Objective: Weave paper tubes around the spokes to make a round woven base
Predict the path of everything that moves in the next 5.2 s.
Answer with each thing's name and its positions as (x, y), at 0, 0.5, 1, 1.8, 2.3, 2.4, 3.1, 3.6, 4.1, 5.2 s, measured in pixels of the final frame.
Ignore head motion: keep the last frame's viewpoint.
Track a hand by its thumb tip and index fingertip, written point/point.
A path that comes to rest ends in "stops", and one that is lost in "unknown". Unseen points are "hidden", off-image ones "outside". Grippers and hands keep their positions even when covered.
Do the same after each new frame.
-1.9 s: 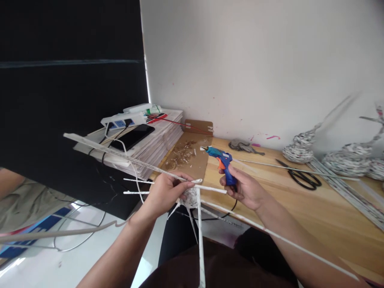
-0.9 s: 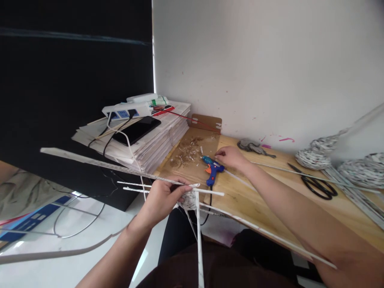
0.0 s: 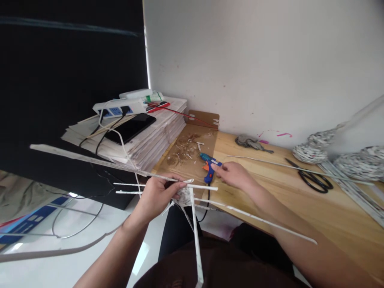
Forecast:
woven paper base with spokes: (184, 195) (186, 204) (191, 204) (201, 198) (203, 199) (203, 198) (198, 198) (200, 196) (235, 154) (248, 153)
blue hot glue gun: (211, 164) (212, 166) (231, 168) (277, 185) (271, 181) (269, 179) (255, 169) (261, 164) (284, 150) (292, 151)
left hand: (187, 183)/(186, 184) (190, 191)/(188, 189) (194, 190)/(191, 186) (203, 185)/(203, 182) (207, 185)/(206, 183) (206, 184)/(205, 183) (201, 184)/(201, 183) (204, 182)/(204, 181) (242, 143)/(241, 144) (254, 147)/(250, 147)
right hand: (210, 164)/(220, 177) (211, 173)/(214, 177) (234, 176)/(229, 178) (270, 197)/(256, 198) (263, 190)/(254, 198) (261, 186)/(253, 197) (250, 176)/(249, 191) (258, 168)/(246, 175) (277, 151)/(267, 157) (284, 152)/(274, 158)

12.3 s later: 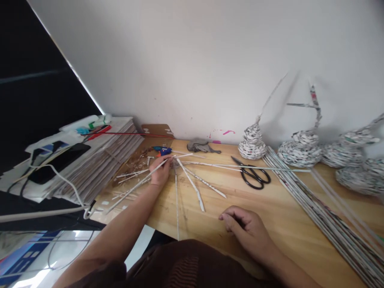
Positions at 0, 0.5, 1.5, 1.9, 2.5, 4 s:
woven paper base with spokes: (175, 162) (179, 151) (177, 154) (175, 153) (170, 150) (168, 153)
left hand: (171, 158)/(172, 156) (175, 145)/(177, 145) (175, 150)/(177, 150) (172, 150)/(175, 148) (169, 148)/(172, 147) (165, 145)/(169, 144)
right hand: (224, 214)/(223, 223) (194, 192)/(200, 203) (196, 184)/(207, 199) (213, 172)/(216, 185) (212, 176)/(216, 189) (211, 171)/(216, 171)

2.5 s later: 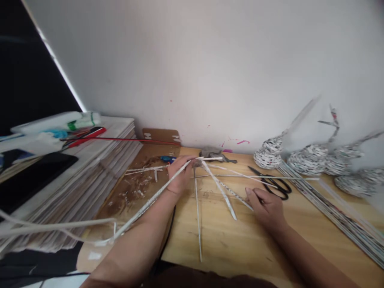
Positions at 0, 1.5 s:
right hand: (246, 192)/(251, 205) (245, 186)/(244, 184)

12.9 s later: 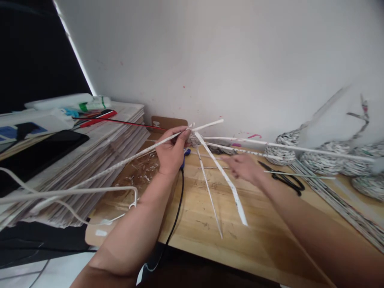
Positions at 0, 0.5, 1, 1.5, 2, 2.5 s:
woven paper base with spokes: (193, 138) (204, 148) (207, 149) (208, 155) (208, 157) (208, 159)
blue hot glue gun: (187, 152) (198, 145) (211, 137) (275, 139) (260, 149) (256, 151)
left hand: (188, 131)/(187, 129) (202, 143)/(206, 140) (201, 143)/(203, 139) (208, 147)/(206, 148) (209, 150)/(208, 149) (209, 151)/(208, 150)

